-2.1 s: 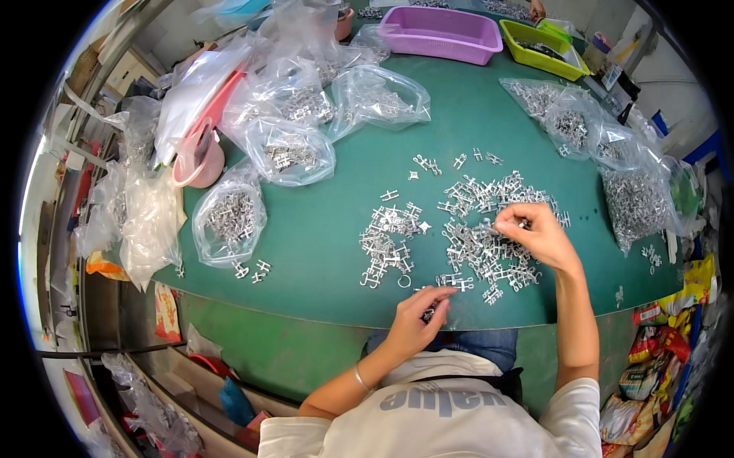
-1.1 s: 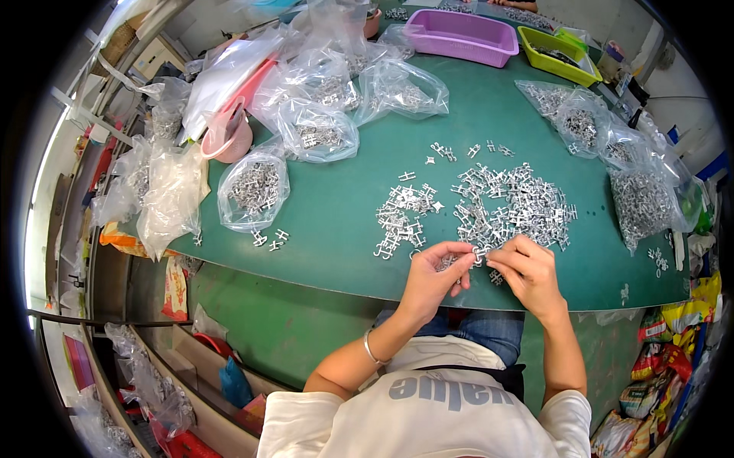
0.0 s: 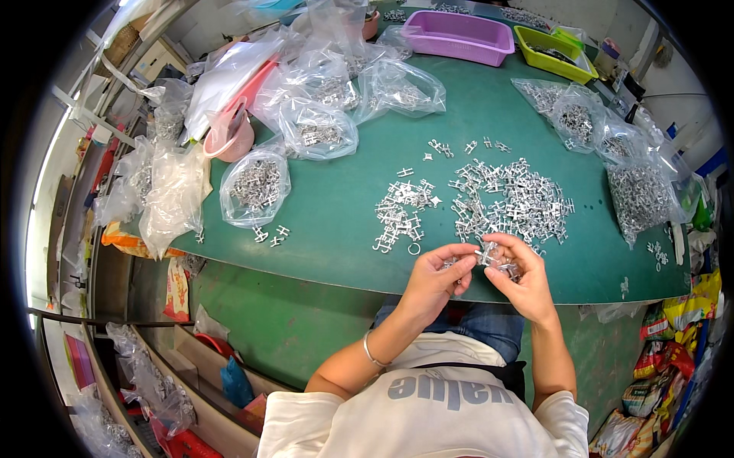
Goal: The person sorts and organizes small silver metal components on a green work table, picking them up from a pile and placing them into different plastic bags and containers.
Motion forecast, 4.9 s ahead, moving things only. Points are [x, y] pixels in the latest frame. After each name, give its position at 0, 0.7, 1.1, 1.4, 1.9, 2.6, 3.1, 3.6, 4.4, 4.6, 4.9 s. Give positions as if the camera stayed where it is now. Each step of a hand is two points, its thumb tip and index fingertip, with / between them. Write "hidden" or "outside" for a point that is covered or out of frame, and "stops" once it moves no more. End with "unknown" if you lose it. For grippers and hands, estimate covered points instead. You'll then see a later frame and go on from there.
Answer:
handful of silver metal parts: [448, 264] [447, 265] [449, 266] [448, 267] [448, 270] [442, 257] [421, 241] [414, 261] [413, 287] stops
small bunch of silver metal clips: [505, 267] [503, 267] [504, 263] [505, 274] [501, 269] [495, 262] [511, 239] [471, 205] [445, 186] [462, 199] [458, 176]
silver metal piece with round studs: hidden hidden hidden hidden hidden hidden hidden hidden [416, 186] [442, 181] [434, 161]
left hand: [470, 261]/[476, 250] [469, 259]/[475, 244] [470, 265]/[475, 245] [471, 265]/[472, 244] [465, 266]/[474, 252] [459, 247]/[468, 243] [419, 214]/[430, 207] [405, 233]/[424, 235] [422, 258]/[440, 263] stops
right hand: [486, 271]/[484, 238] [481, 265]/[485, 236] [487, 259]/[483, 251] [487, 260]/[486, 250] [487, 259]/[483, 254] [480, 249]/[480, 242] [535, 219]/[523, 225] [451, 212]/[448, 193] [423, 187]/[422, 187] [445, 176]/[434, 193] [433, 161]/[433, 176]

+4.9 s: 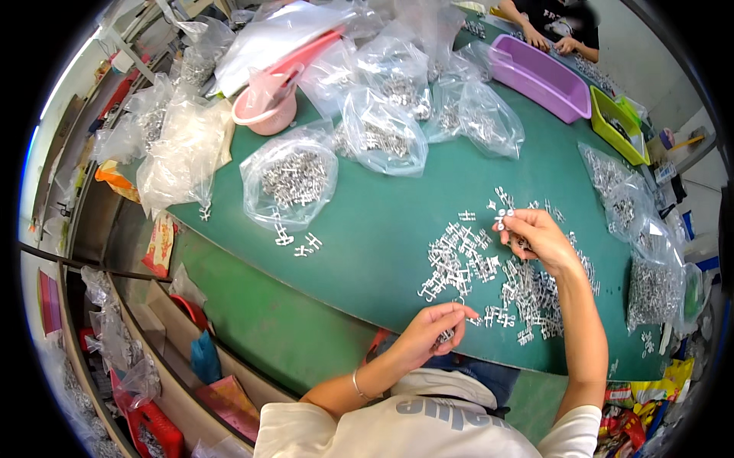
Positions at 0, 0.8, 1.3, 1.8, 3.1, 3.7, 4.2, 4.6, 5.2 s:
handful of silver metal parts: [444, 337] [408, 304] [450, 330] [498, 345] [555, 342] [556, 333] [557, 324] [526, 327] [519, 371]
small bunch of silver metal clips: [522, 242] [466, 171] [572, 298] [599, 333] [573, 336] [590, 342] hidden hidden hidden
left hand: [460, 312]/[475, 318] [413, 280]/[429, 274] [459, 308]/[473, 301] [511, 325]/[519, 321] [564, 349]/[570, 327] [582, 349]/[596, 334] [563, 295]/[574, 298] [538, 313]/[550, 311] [539, 354]/[539, 363]
right hand: [504, 218]/[497, 232] [453, 145]/[439, 150] [570, 314]/[575, 274] [593, 348]/[609, 312] [574, 337]/[575, 319] [602, 326]/[591, 321] [693, 304]/[698, 295] [601, 327]/[607, 319] [581, 328]/[588, 319]

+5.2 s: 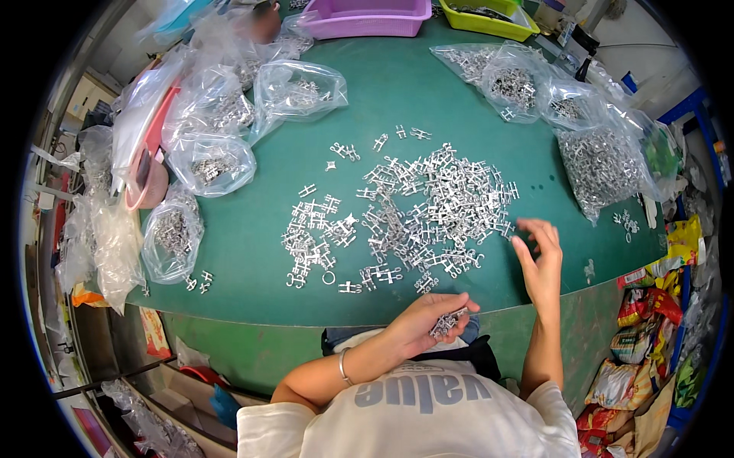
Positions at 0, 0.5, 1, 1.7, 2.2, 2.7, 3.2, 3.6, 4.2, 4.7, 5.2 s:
handful of silver metal parts: [447, 322] [450, 316] [447, 316] [451, 323] [443, 317] [441, 313] [450, 301] [447, 316] [442, 319] stops
left hand: [462, 296]/[475, 303] [460, 291]/[476, 290] [462, 306]/[476, 289] [468, 295]/[476, 303] [463, 292]/[477, 288] [452, 287]/[471, 282] [464, 305]/[475, 290] [460, 290]/[474, 288] [457, 293]/[465, 299] stops
right hand: [511, 246]/[516, 232] [494, 241]/[499, 218] [510, 241]/[514, 235] [490, 199]/[498, 185] [510, 206]/[501, 199] [494, 230]/[492, 218] [479, 254]/[474, 233] [485, 196]/[486, 181] [479, 203]/[485, 188] [460, 199]/[466, 183] [463, 197]/[461, 181]

